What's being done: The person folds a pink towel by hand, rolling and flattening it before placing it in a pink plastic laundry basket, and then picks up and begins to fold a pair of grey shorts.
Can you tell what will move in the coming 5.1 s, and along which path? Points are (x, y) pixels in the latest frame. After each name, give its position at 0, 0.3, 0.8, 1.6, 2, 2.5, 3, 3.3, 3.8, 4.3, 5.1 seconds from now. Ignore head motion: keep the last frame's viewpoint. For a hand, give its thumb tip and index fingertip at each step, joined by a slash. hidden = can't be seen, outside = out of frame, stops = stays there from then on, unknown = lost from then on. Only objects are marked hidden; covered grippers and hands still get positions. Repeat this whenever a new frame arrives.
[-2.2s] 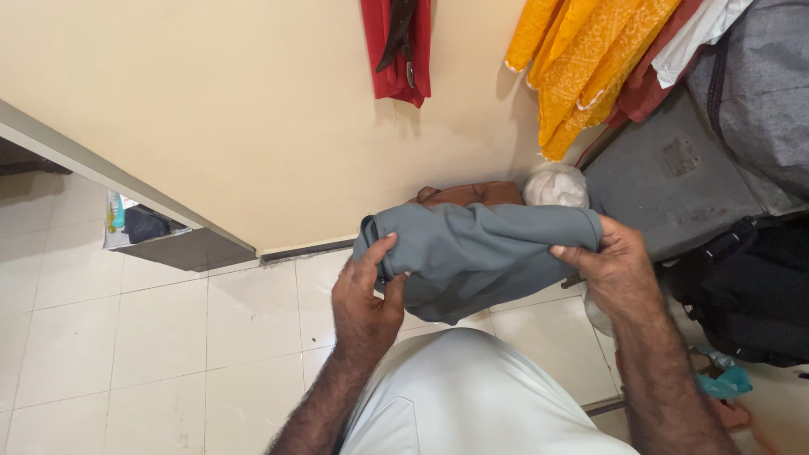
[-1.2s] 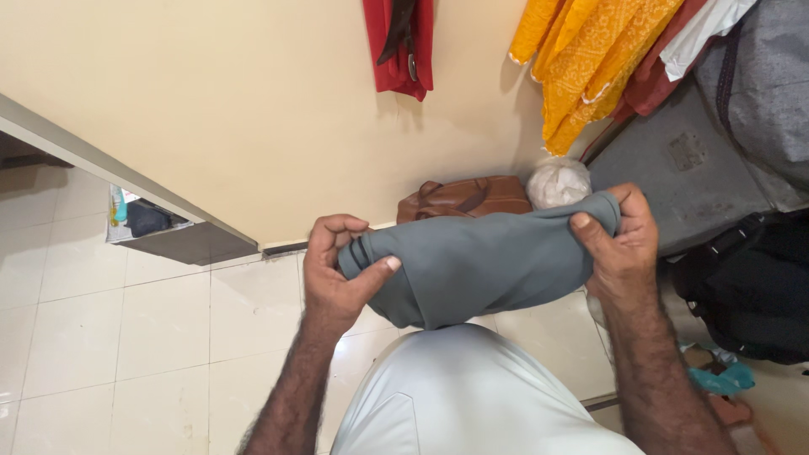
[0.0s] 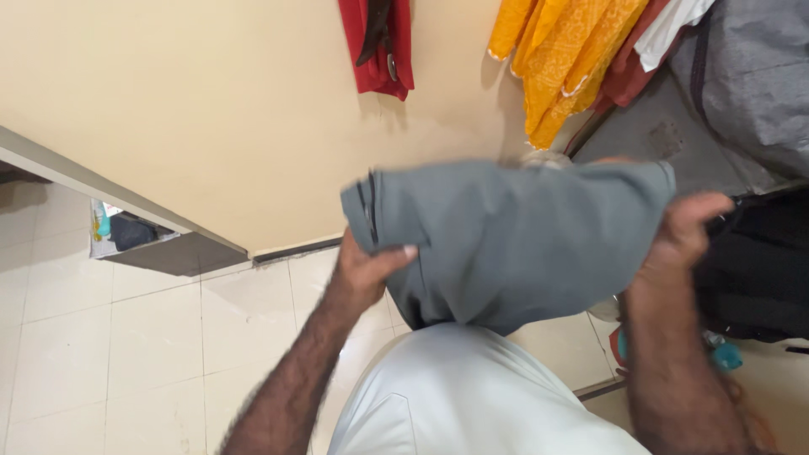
grey shorts: (503, 240) (454, 203) (446, 229) (460, 214) (457, 204) (473, 194) (496, 188) (497, 217) (479, 233) (495, 227) (430, 230)
left hand: (412, 256)/(413, 207) (386, 181)/(379, 144) (354, 183)/(382, 184) (393, 244)/(390, 199) (403, 264)/(405, 191) (401, 257)/(409, 183) (382, 237)/(392, 185) (376, 220)/(389, 177) (370, 222)/(334, 198) (404, 207)/(380, 170) (331, 140)/(352, 149)
right hand: (674, 206)/(605, 179) (595, 200)/(520, 174) (507, 211)/(498, 185) (534, 231)/(586, 137) (512, 226)/(530, 161) (535, 204)/(559, 158) (599, 207)/(586, 165) (603, 176)/(604, 152) (586, 140)/(593, 121) (588, 137)/(596, 105) (527, 215)/(491, 210)

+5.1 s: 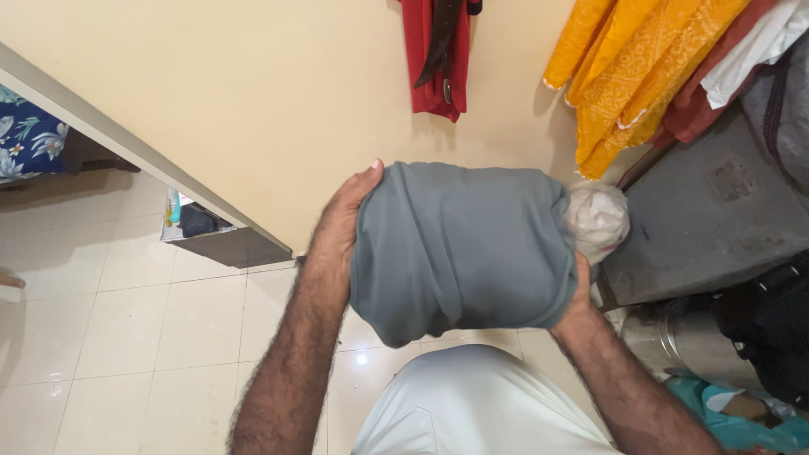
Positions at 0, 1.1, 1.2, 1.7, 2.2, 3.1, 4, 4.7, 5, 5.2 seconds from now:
grey shorts: (463, 250) (546, 258) (548, 262) (518, 264) (537, 248) (473, 241) (463, 232) (475, 244) (495, 238) (504, 240)
left hand: (376, 160)/(394, 169) (431, 224)/(445, 220) (427, 222)/(440, 216) (426, 207)/(435, 206) (392, 224)/(389, 218) (372, 232)/(437, 216) (431, 209)/(467, 201) (507, 238)/(455, 177) (434, 210)/(407, 172) (421, 208)/(426, 200)
right hand: (564, 243)/(526, 234) (598, 249)/(568, 236) (592, 256)/(563, 244) (561, 268)/(539, 256) (589, 250)/(572, 234) (461, 276)/(456, 242) (514, 204)/(476, 183) (517, 243)/(496, 224) (540, 229)/(520, 211) (539, 228)/(520, 211)

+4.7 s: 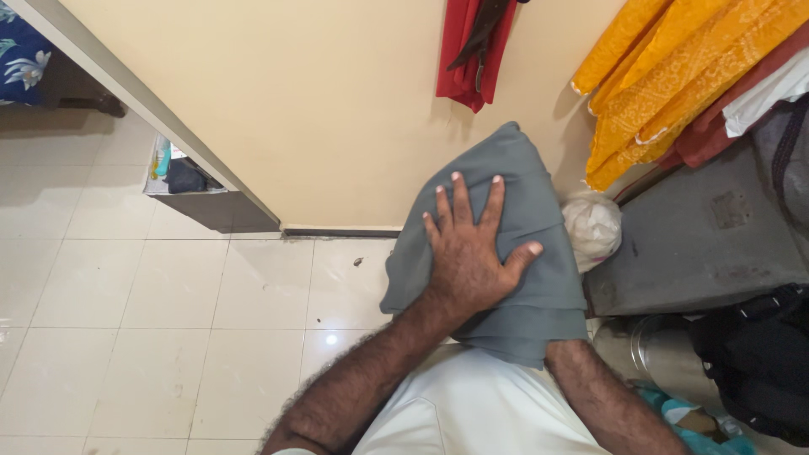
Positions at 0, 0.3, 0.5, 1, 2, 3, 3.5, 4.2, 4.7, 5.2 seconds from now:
grey shorts: (499, 250) (519, 247) (525, 249) (507, 243) (513, 254) (500, 259) (485, 250) (541, 261) (525, 261) (507, 228)
left hand: (538, 249)/(492, 179) (461, 209)/(437, 164) (443, 204)/(448, 195) (429, 216)/(457, 229) (514, 221)/(492, 201) (433, 194)/(484, 204) (424, 198)/(492, 200) (519, 238)/(441, 175) (495, 260)/(470, 211) (476, 238)/(453, 203)
right hand: (541, 254)/(518, 231) (566, 243)/(545, 221) (565, 243)/(545, 222) (521, 265)/(512, 238) (576, 243)/(524, 225) (546, 264)/(510, 258) (524, 248)/(530, 206) (589, 264)/(527, 249) (587, 240)/(517, 240) (623, 314)/(556, 253)

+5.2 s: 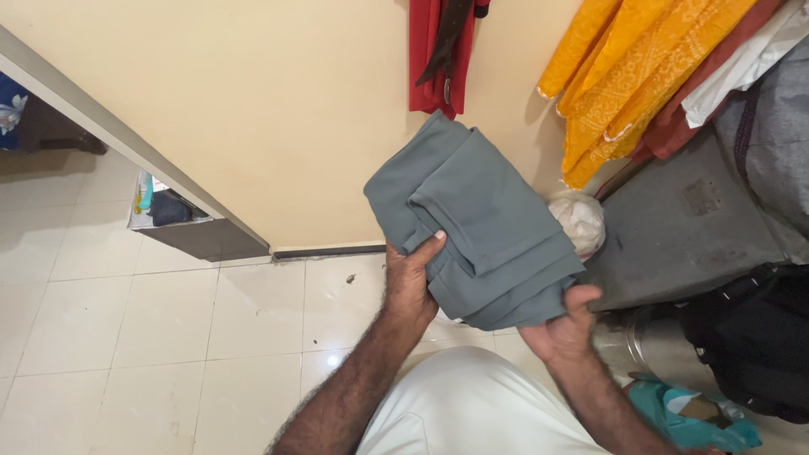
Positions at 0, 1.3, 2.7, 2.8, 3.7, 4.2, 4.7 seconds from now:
grey shorts: (475, 225) (468, 267) (455, 291) (457, 286) (469, 289) (470, 297) (502, 289)
left hand: (445, 238)/(421, 207) (428, 260)/(420, 239) (413, 278)/(404, 260) (411, 283)/(401, 258) (424, 305)/(427, 270) (428, 317)/(427, 281) (442, 305)/(441, 263)
right hand: (594, 294)/(528, 243) (522, 255)/(516, 226) (503, 286)/(506, 242) (510, 280)/(505, 249) (520, 284)/(514, 255) (531, 289)/(519, 263) (608, 252)/(537, 243)

